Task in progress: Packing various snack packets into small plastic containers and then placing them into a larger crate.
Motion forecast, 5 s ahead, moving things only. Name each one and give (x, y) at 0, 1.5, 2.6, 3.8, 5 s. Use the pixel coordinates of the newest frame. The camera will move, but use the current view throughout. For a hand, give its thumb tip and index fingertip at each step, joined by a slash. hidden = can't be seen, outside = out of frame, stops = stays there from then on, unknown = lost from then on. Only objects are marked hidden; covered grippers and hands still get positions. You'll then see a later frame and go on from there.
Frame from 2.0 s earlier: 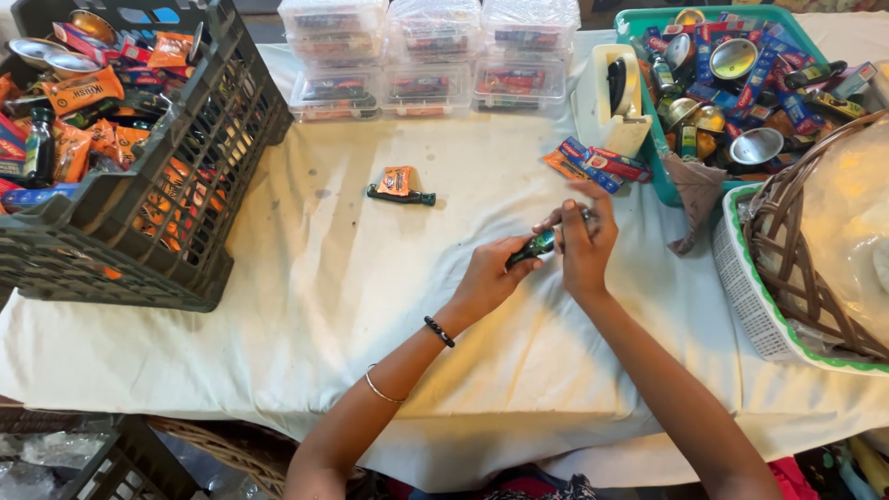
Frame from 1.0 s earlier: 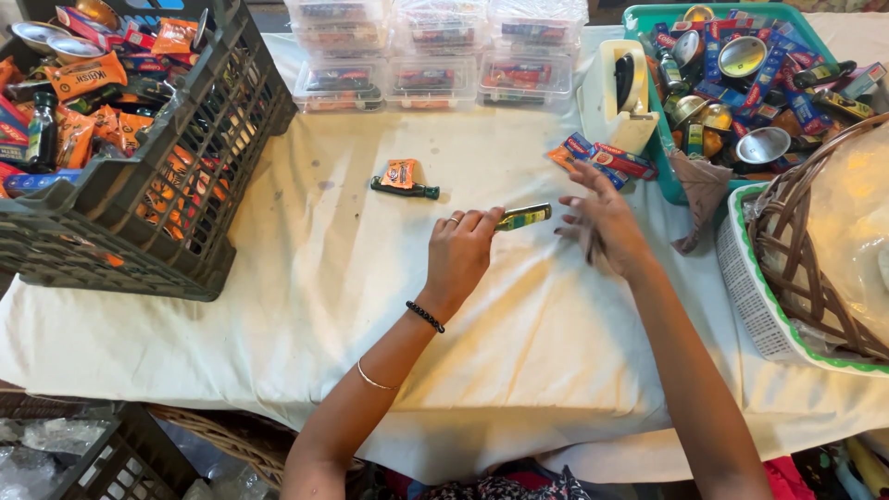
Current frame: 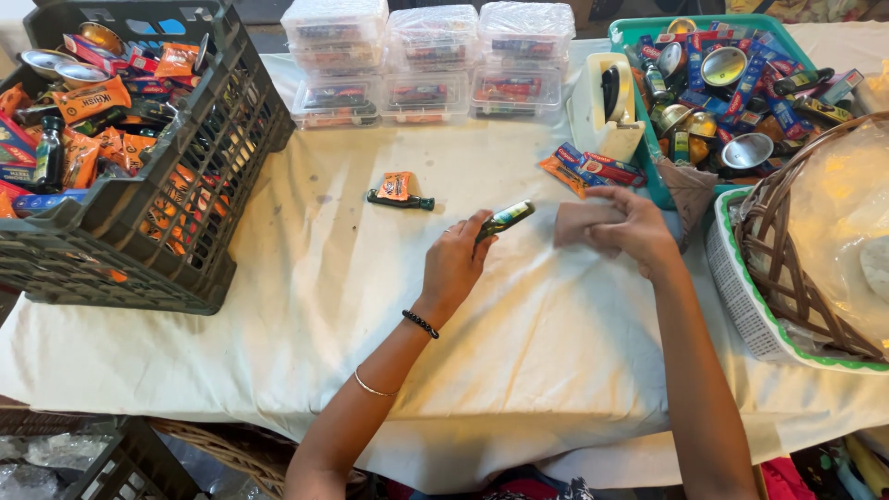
small dark green bottle: (504, 219) (503, 247) (519, 244) (512, 245) (512, 247)
small brown wiping cloth: (583, 225) (512, 243) (531, 248) (526, 253) hidden
left hand: (491, 236)/(484, 210) (503, 238)/(505, 236) (497, 253)/(513, 241) (501, 250)/(508, 236) (500, 245)/(499, 230)
right hand: (587, 241)/(585, 207) (510, 264)/(505, 216) (507, 263)/(526, 257) (507, 260)/(531, 253) (501, 268)/(530, 247)

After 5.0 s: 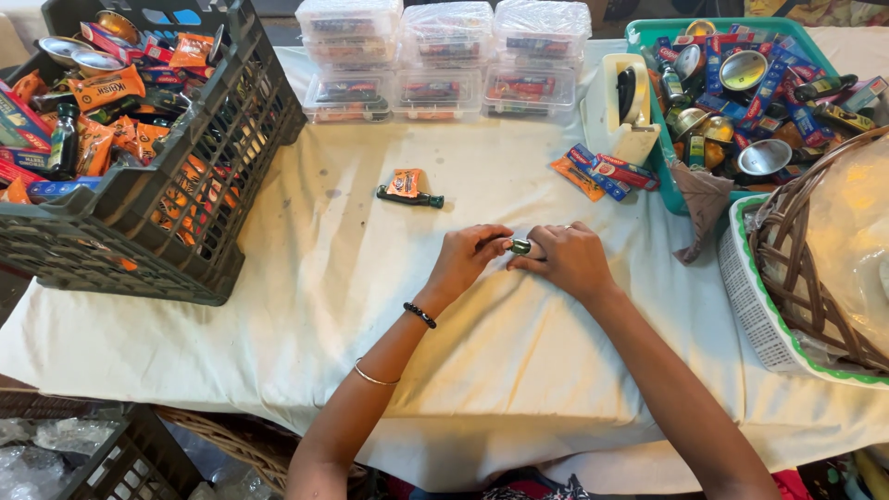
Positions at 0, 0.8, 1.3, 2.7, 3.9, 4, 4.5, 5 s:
small dark green bottle: (521, 246) (512, 239) (514, 238) (507, 234) (507, 249) (501, 251) (495, 224) (359, 171)
left hand: (509, 243)/(508, 228) (488, 238)/(495, 222) (487, 241)/(495, 220) (491, 248)/(492, 227) (506, 263)/(505, 206) (505, 263)/(504, 204) (473, 244)/(469, 195) (370, 193)/(350, 183)
right hand: (509, 266)/(539, 247) (519, 264)/(527, 234) (521, 262)/(529, 232) (542, 238)/(531, 223) (532, 233)/(525, 198) (512, 248)/(507, 212) (553, 227)/(547, 205) (552, 229)/(545, 209)

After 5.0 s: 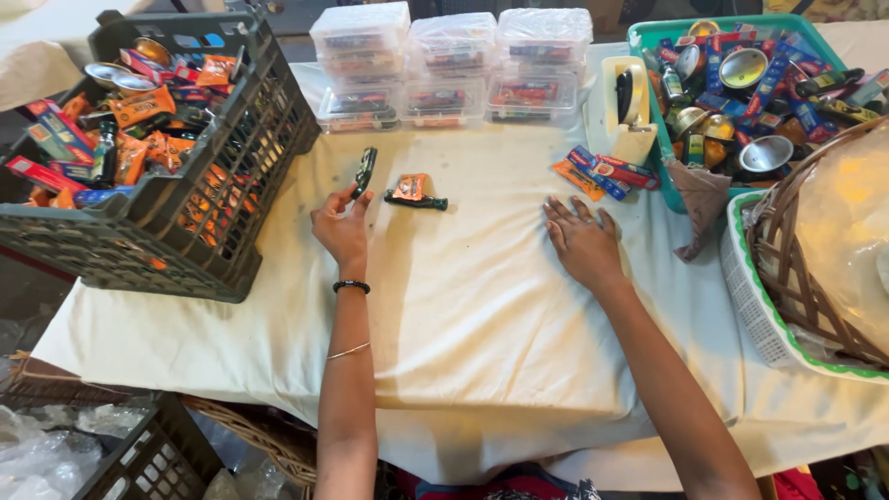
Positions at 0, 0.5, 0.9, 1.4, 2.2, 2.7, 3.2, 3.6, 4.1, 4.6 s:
small dark green bottle: (364, 172) (381, 190) stops
blue and red toothpaste box: (599, 172) (599, 172) (599, 172) (605, 183) (530, 226) (532, 229) (532, 231) (524, 236) (531, 228) (520, 227)
left hand: (375, 193)/(356, 183) (379, 210)/(372, 194) (505, 198)/(511, 178) (573, 175)/(585, 155) (507, 244)/(505, 222) (512, 248)/(499, 188) (512, 252)/(495, 186) (520, 256)/(500, 187) (513, 249)/(499, 195) (501, 218)/(497, 221)
right hand: (552, 226)/(546, 206) (552, 231)/(547, 211) (547, 233)/(543, 211) (553, 231)/(552, 216) (570, 201)/(561, 189) (515, 244)/(509, 233) (517, 243)/(514, 236) (543, 226)/(546, 215) (521, 249)/(512, 225) (533, 229)/(521, 211)

